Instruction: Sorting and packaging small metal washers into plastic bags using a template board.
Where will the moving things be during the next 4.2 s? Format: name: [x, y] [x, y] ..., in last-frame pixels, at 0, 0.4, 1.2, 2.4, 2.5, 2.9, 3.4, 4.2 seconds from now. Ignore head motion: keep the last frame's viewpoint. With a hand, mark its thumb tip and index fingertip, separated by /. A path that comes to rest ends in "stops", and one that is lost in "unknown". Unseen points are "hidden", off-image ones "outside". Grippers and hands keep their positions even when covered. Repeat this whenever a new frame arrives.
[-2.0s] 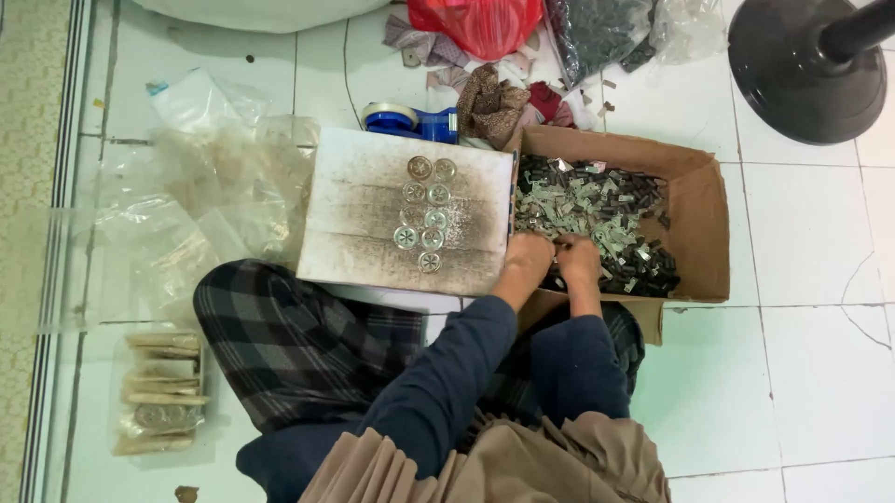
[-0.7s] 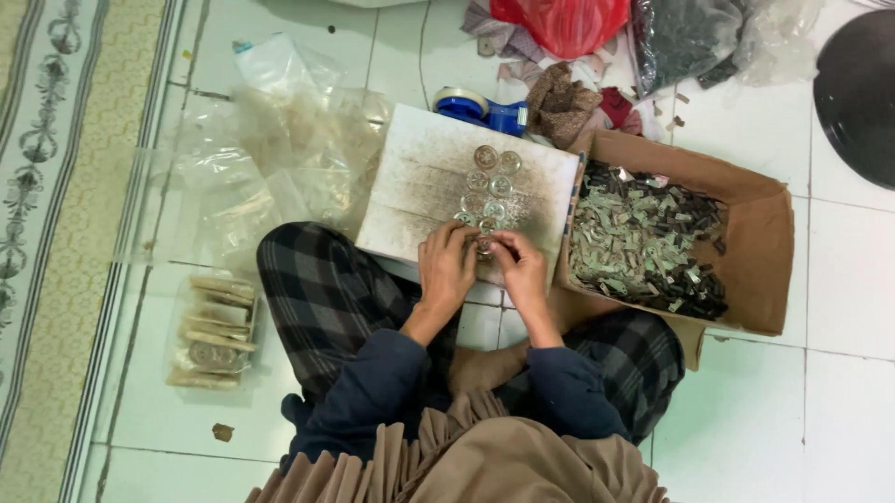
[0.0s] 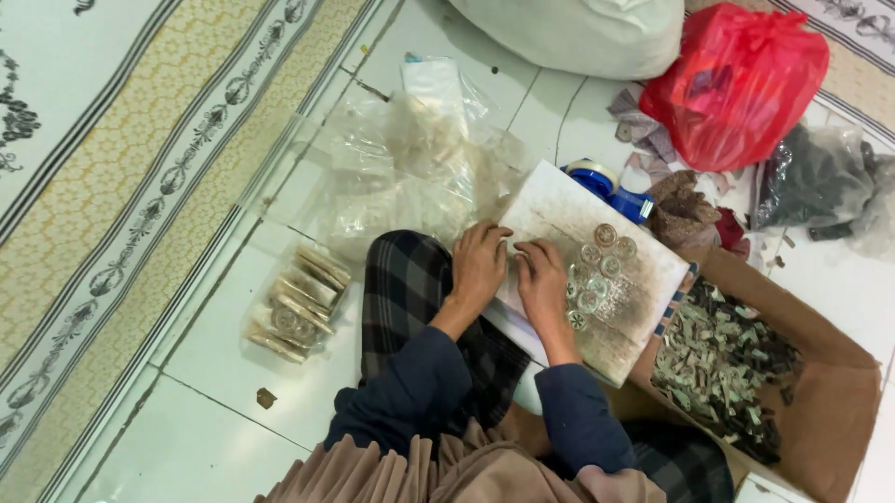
small clear plastic bag: hidden hidden hidden [474, 213] [483, 219] [500, 247] [552, 220] [560, 258]
bunch of clear plastic bags: [420, 168] [420, 168] [425, 181] [449, 169] [454, 176] [443, 199] [437, 191] [439, 186]
left hand: [504, 246]/[510, 235] [470, 209]/[465, 191] [433, 164]/[425, 143] [439, 185]/[442, 184] [453, 198]/[457, 199] [405, 191]/[409, 191] [409, 180]/[372, 156] [515, 280]/[511, 282]
right hand: [516, 258]/[514, 247] [475, 223]/[469, 214] [476, 234]/[470, 229] [513, 215]/[507, 203] [502, 212]/[509, 195] [510, 232]/[505, 235] [564, 235]/[558, 233] [591, 241]/[612, 236]

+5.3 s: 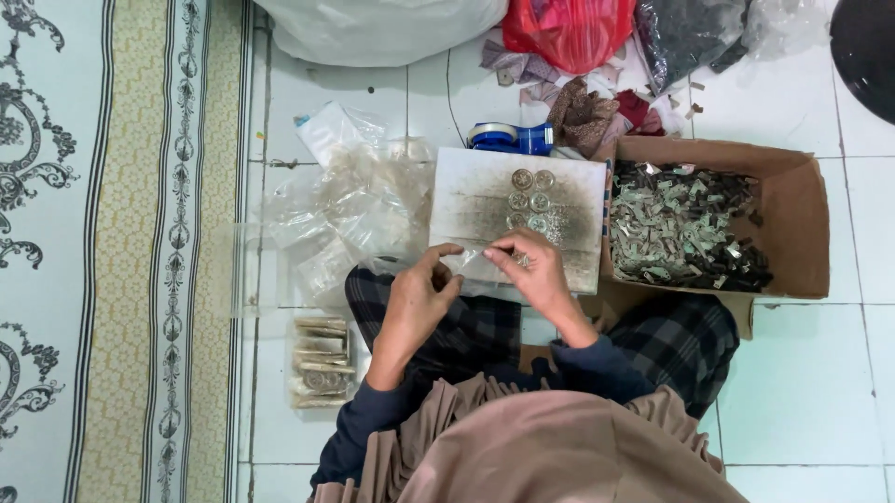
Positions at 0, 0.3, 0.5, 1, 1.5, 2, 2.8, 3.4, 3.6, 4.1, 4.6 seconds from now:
small clear plastic bag: [473, 265] [481, 272] [480, 269] [483, 268] [490, 252] [494, 232] [501, 231] [489, 239] [496, 238] [497, 237] [488, 230]
bronze-tinted metal washer: [522, 179] [522, 179] [522, 179] [522, 179] [522, 179] [522, 179] [522, 179] [518, 191] [523, 189] [479, 222] hidden
round metal washer: [540, 201] [540, 201] [540, 201] [540, 201] [541, 209] [493, 223] hidden hidden hidden hidden hidden
left hand: [458, 281]/[456, 251] [463, 270]/[463, 247] [463, 267]/[463, 246] [466, 265]/[466, 245] [475, 247]/[475, 225] [479, 215]/[479, 192] [474, 223]/[483, 200] [468, 228]/[474, 204] [473, 225]/[480, 198] [470, 220]/[473, 193] [464, 210]/[467, 182]
right hand: [487, 252]/[490, 252] [531, 186]/[540, 171] [532, 197]/[543, 185] [536, 196]/[551, 182] [532, 216]/[540, 206] [489, 223]/[498, 199] [518, 201]/[525, 196] [517, 195]/[528, 180] [515, 193]/[526, 181] [489, 220]/[500, 206] [495, 245]/[496, 237]

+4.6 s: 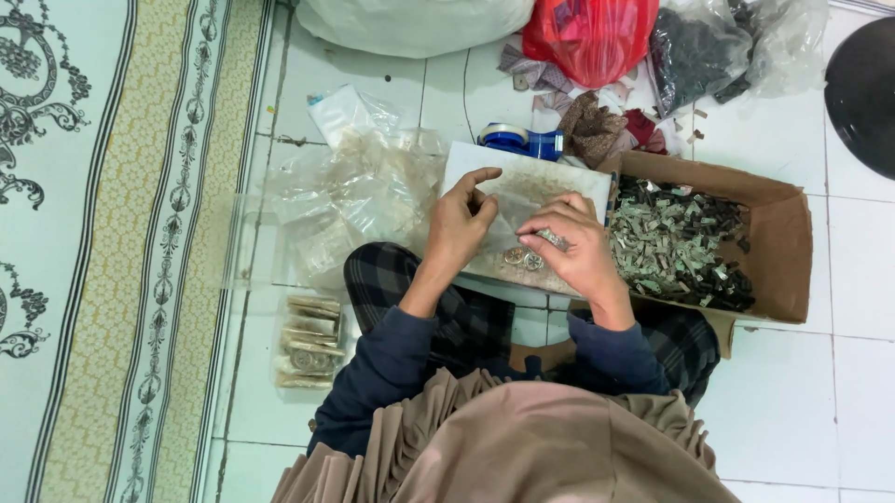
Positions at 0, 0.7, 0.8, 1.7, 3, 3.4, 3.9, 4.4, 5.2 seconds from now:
round metal washer: hidden [538, 236] [540, 235] [543, 194] hidden hidden hidden hidden hidden
round metal washer: hidden hidden hidden hidden hidden hidden hidden [517, 238] [547, 199]
right hand: [516, 238]/[518, 231] [534, 245]/[543, 226] [535, 242]/[544, 227] [535, 198]/[534, 179] [500, 225]/[514, 221] [507, 228]/[523, 220] [505, 224]/[522, 212] [507, 240]/[520, 214] [532, 201]/[549, 194]

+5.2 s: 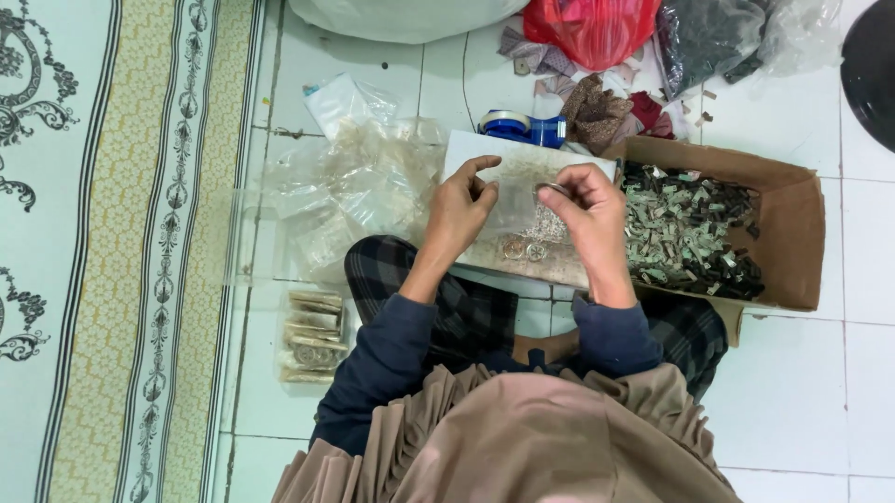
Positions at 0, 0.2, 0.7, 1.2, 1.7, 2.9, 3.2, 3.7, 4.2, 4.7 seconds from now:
small clear plastic bag: [516, 204] [511, 201] [513, 204] [524, 218] [514, 211] [520, 180] [540, 172] [508, 238] [513, 255] [514, 248]
round metal washer: [551, 189] [506, 199] hidden hidden hidden hidden hidden hidden hidden hidden
round metal washer: [536, 251] [536, 251] [538, 255] [540, 258] [549, 211] hidden hidden hidden hidden hidden
left hand: [489, 188]/[493, 163] [480, 184]/[485, 160] [488, 186]/[493, 164] [498, 197]/[504, 173] [491, 189]/[495, 166] [452, 196]/[452, 181] [437, 208]/[438, 194] [448, 233]/[449, 221] [504, 257]/[519, 244] [499, 259]/[506, 236]
right hand: [536, 191]/[553, 183] [528, 177]/[542, 164] [511, 260]/[517, 240] [532, 265]/[547, 247] [535, 220]/[557, 192] [530, 195]/[533, 206] [549, 174]/[543, 178] [520, 251]/[504, 237] [529, 281]/[526, 244] [515, 266]/[519, 239]

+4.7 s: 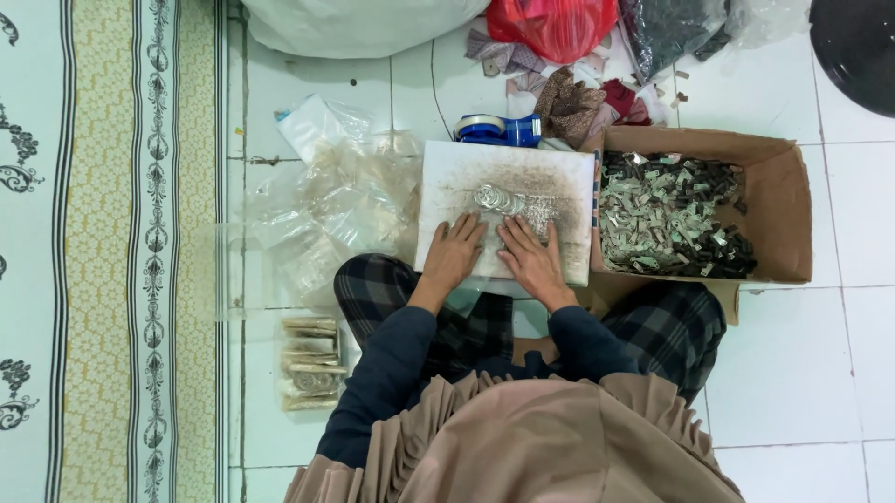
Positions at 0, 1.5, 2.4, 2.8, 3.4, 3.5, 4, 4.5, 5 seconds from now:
left hand: [480, 249]/[484, 225] [468, 239]/[465, 244] [479, 272]/[491, 247] [473, 242]/[476, 239] [465, 238]/[472, 226] [467, 241]/[478, 234] [479, 243]/[475, 234] [470, 233]/[464, 226] [476, 238]/[471, 230]
right hand: [497, 253]/[497, 226] [513, 257]/[522, 237] [485, 277]/[488, 242] [505, 247]/[504, 235] [507, 226]/[517, 219] [506, 226]/[515, 223] [510, 236]/[513, 230] [511, 227]/[519, 220] [509, 234]/[511, 224]

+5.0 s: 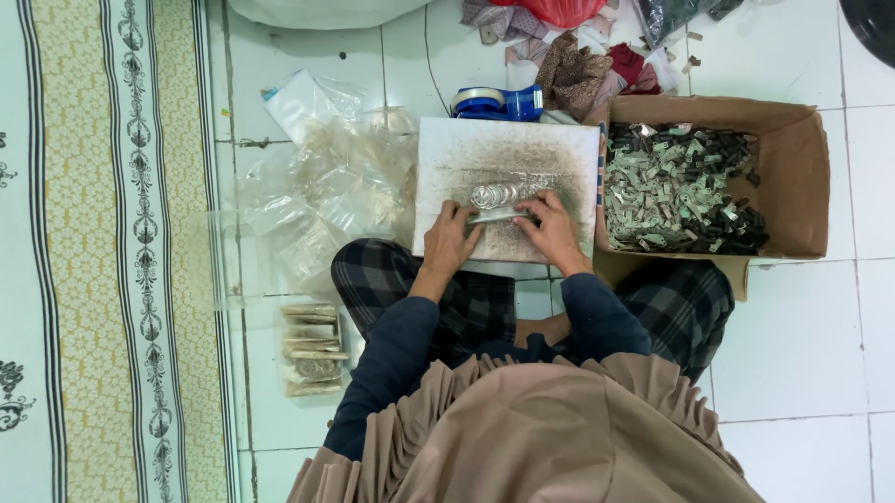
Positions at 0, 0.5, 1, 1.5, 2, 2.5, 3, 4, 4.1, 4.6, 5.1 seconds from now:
piece of clear tape: hidden hidden hidden hidden [539, 104] [542, 108] [549, 121] [509, 208] [504, 210] [502, 212] hidden
left hand: [480, 225]/[475, 215] [480, 210]/[466, 215] [480, 215]/[496, 211] [480, 219]/[492, 219] [480, 213]/[494, 214] [480, 213]/[497, 213] [479, 211]/[496, 211] [481, 213]/[493, 210] [480, 213]/[493, 210] [480, 216]/[491, 215] [473, 218]/[478, 207]
right hand: [514, 219]/[517, 208] [517, 208]/[525, 202] [520, 211]/[526, 204] [551, 105]/[549, 101] [528, 103]/[528, 101] [547, 101]/[547, 102] [553, 103]/[554, 104] [518, 209]/[518, 201] [513, 213]/[512, 206] [506, 208]/[526, 184] [513, 208]/[523, 206]

